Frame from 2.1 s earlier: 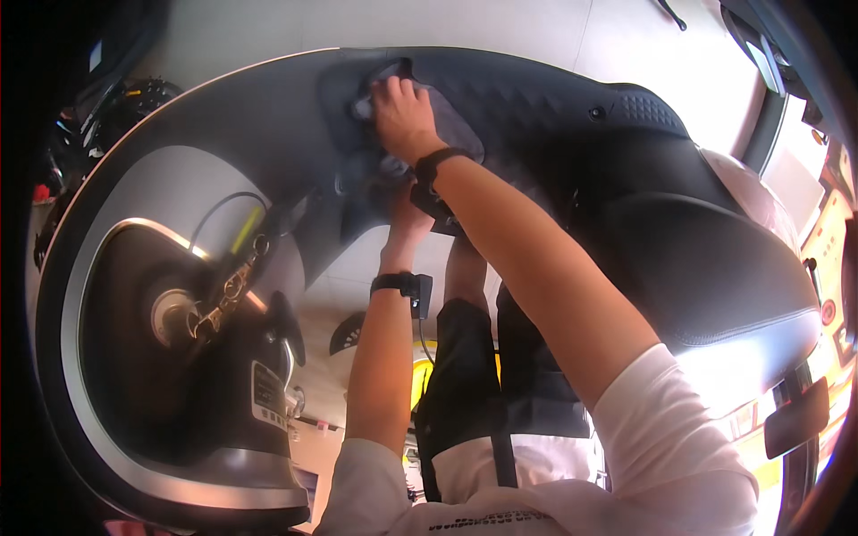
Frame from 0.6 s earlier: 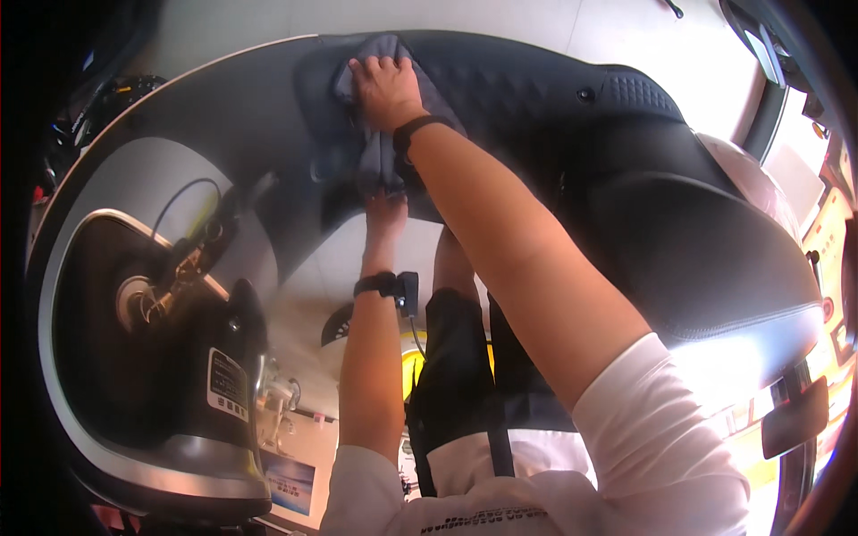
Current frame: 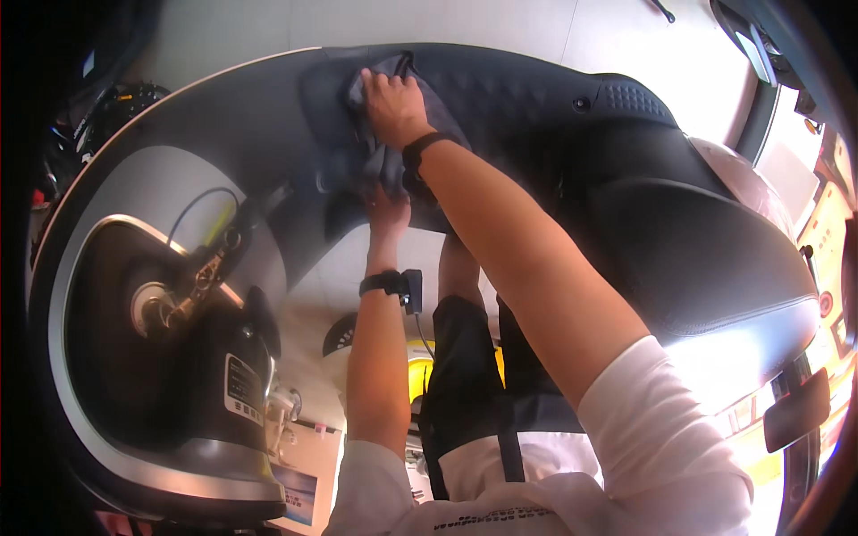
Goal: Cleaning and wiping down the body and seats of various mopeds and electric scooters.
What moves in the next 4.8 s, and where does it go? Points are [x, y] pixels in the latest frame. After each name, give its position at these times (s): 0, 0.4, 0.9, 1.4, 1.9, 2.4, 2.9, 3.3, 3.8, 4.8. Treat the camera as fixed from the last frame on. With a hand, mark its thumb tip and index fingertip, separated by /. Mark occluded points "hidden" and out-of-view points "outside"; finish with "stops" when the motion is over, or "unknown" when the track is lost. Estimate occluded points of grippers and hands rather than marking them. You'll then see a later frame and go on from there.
gray and pink cleaning cloth: [381, 145] [395, 145] [373, 148] [365, 125] [375, 173] [382, 139] [370, 146] [418, 148] [391, 176] [354, 178]
left hand: [409, 191]/[377, 177] [414, 208]/[388, 191] [376, 188]/[368, 200] [383, 174]/[371, 175] [394, 182]/[370, 177] [412, 176]/[370, 173] [404, 187]/[369, 182] [469, 185]/[449, 165] [429, 206]/[391, 191] [346, 205]/[349, 189]
right hand: [373, 105]/[365, 71] [380, 101]/[361, 82] [362, 98]/[343, 72] [372, 102]/[358, 67] [392, 162]/[377, 145] [369, 92]/[355, 69] [368, 108]/[355, 72] [412, 116]/[398, 84] [399, 165]/[380, 140] [340, 175]/[338, 159]

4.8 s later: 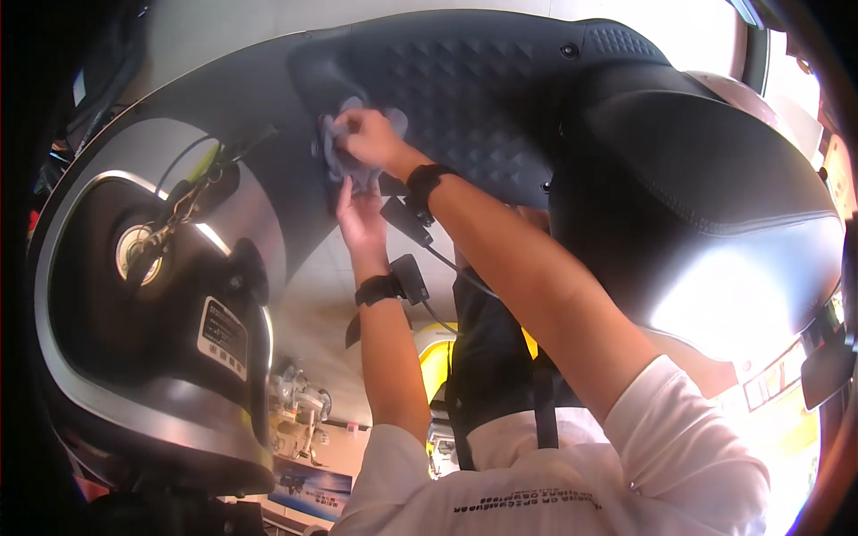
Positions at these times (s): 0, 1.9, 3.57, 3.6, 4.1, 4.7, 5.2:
gray and pink cleaning cloth: [350, 151] [321, 190] [299, 325] [294, 334] [284, 357] [294, 310] [288, 262]
left hand: [345, 178]/[347, 165] [295, 218]/[309, 203] [281, 353]/[282, 328] [281, 365]/[280, 341] [309, 367]/[272, 359] [258, 331]/[223, 317] [219, 295]/[192, 283]
right hand: [335, 148]/[331, 134] [288, 167]/[293, 175] [274, 299]/[278, 259] [275, 312]/[278, 272] [301, 344]/[280, 313] [334, 328]/[313, 288] [290, 296]/[287, 256]

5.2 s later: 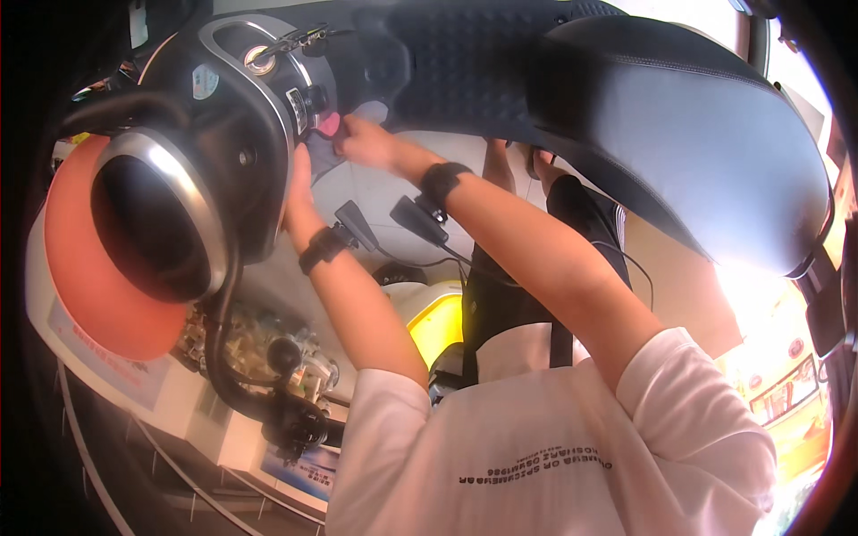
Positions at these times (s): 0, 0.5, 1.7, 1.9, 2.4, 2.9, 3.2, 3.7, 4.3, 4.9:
gray and pink cleaning cloth: [338, 129] [334, 125] [326, 173] [325, 177] [329, 130] [311, 177] [319, 153] [315, 105] [592, 40] [620, 30]
left hand: [280, 138]/[257, 136] [321, 145]/[300, 137] [305, 207]/[312, 194] [315, 198]/[317, 183] [297, 184]/[302, 162] [285, 215]/[294, 188] [288, 179]/[306, 148] [351, 128]/[348, 106] [579, 83]/[560, 40] [613, 92]/[610, 49]
right hand: [334, 151]/[336, 130] [332, 138]/[325, 115] [311, 156]/[329, 110] [304, 171]/[309, 146] [283, 100]/[254, 75] [309, 130]/[288, 80] [300, 108]/[289, 65] [299, 44]/[301, 31] [607, 61]/[612, 40] [641, 70]/[646, 37]

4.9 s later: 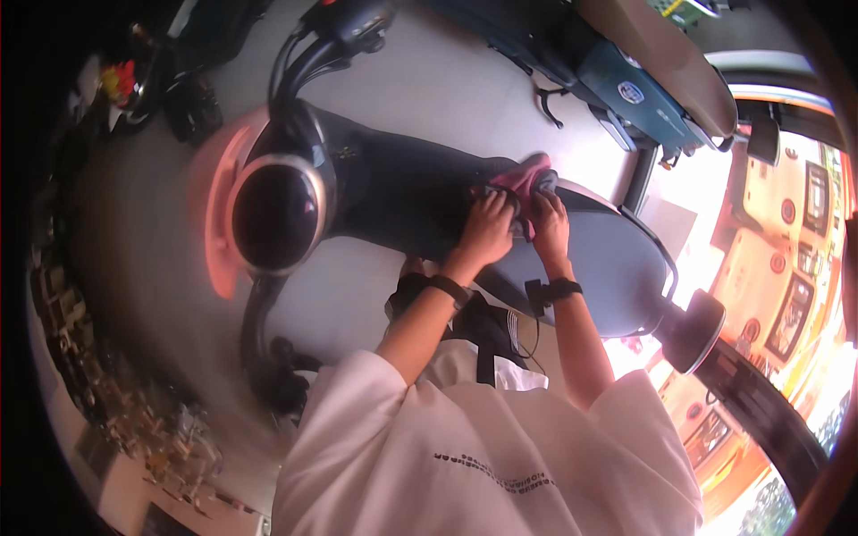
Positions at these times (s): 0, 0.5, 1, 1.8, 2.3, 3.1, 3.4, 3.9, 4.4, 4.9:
gray and pink cleaning cloth: [520, 189] [398, 393] [301, 392] [183, 282] [244, 202] [244, 180] [258, 150] [273, 160] [270, 161] [263, 160]
left hand: [507, 227]/[511, 201] [383, 420]/[381, 398] [279, 401]/[282, 373] [182, 277]/[164, 252] [255, 146]/[272, 107] [236, 177]/[246, 157] [251, 148]/[263, 131] [275, 140]/[283, 129] [258, 161]/[267, 149] [250, 165]/[260, 153]
right hand: [528, 213]/[536, 192] [385, 361]/[345, 348] [332, 417]/[301, 410] [249, 372]/[236, 356] [219, 399]/[220, 363] [238, 219]/[247, 199] [259, 164]/[273, 144] [290, 137]/[301, 139] [284, 133]/[291, 130] [257, 166]/[265, 148]

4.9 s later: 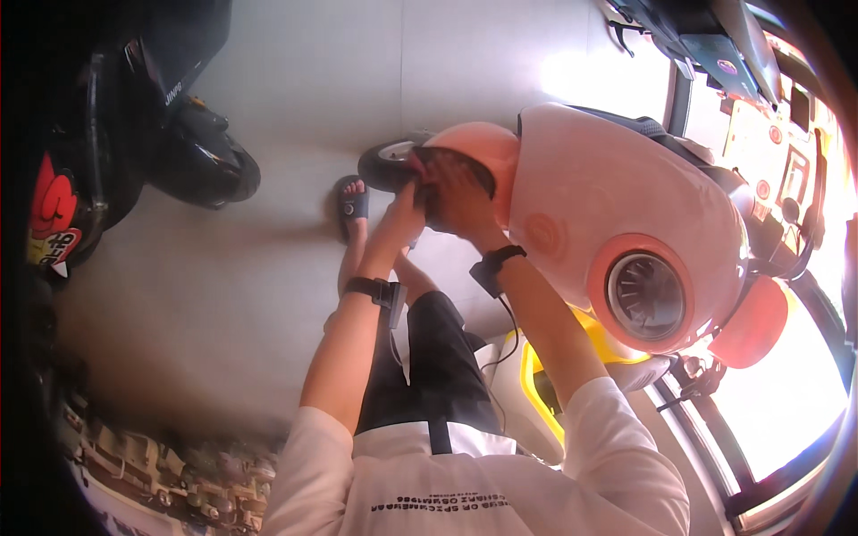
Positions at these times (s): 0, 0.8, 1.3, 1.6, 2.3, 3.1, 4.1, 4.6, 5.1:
gray and pink cleaning cloth: [440, 185] [736, 237] [673, 182] [669, 193] [657, 131] [615, 112] [590, 125] [597, 109] [592, 116]
left hand: [424, 200]/[413, 174] [707, 241]/[735, 223] [658, 167]/[657, 162] [649, 184]/[658, 184] [654, 128]/[638, 138] [633, 110]/[631, 127] [587, 111]/[581, 132] [601, 122]/[596, 124] [627, 111]/[621, 114]
right hand: [433, 197]/[431, 167] [706, 283]/[736, 252] [689, 223]/[702, 200] [676, 219]/[696, 214] [667, 150]/[672, 144] [598, 130]/[597, 134] [634, 111]/[627, 122] [636, 86]/[624, 92] [629, 121]/[619, 127]

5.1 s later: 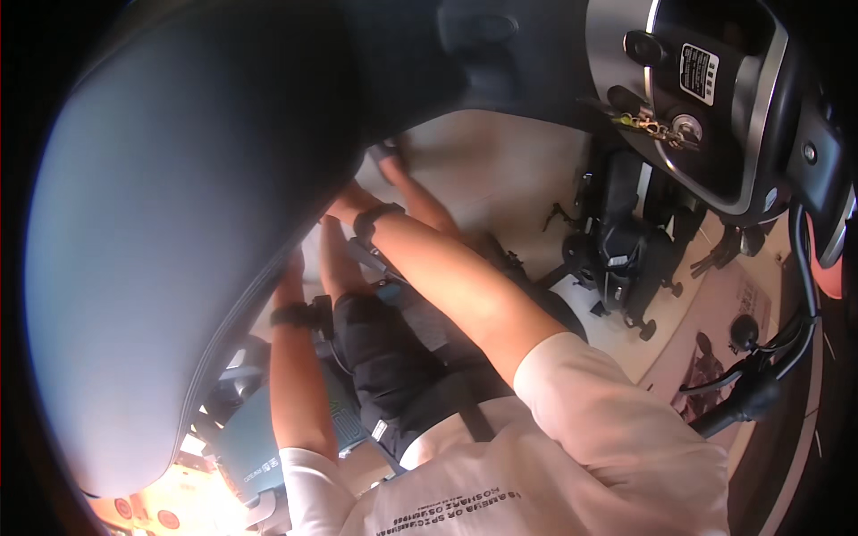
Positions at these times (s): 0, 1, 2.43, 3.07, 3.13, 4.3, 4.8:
gray and pink cleaning cloth: [367, 143] [381, 110] [416, 87] [408, 94] [392, 95] [402, 101] [398, 105]
left hand: [286, 208]/[276, 196] [357, 149]/[349, 128] [398, 140]/[397, 109] [383, 140]/[384, 124] [375, 144]/[374, 127] [356, 154]/[350, 129] [355, 167]/[347, 137]
right hand: [299, 192]/[292, 169] [414, 117]/[408, 85] [454, 102]/[461, 78] [443, 101]/[452, 73] [429, 96]/[437, 66] [438, 78]/[471, 69] [433, 86]/[460, 69]

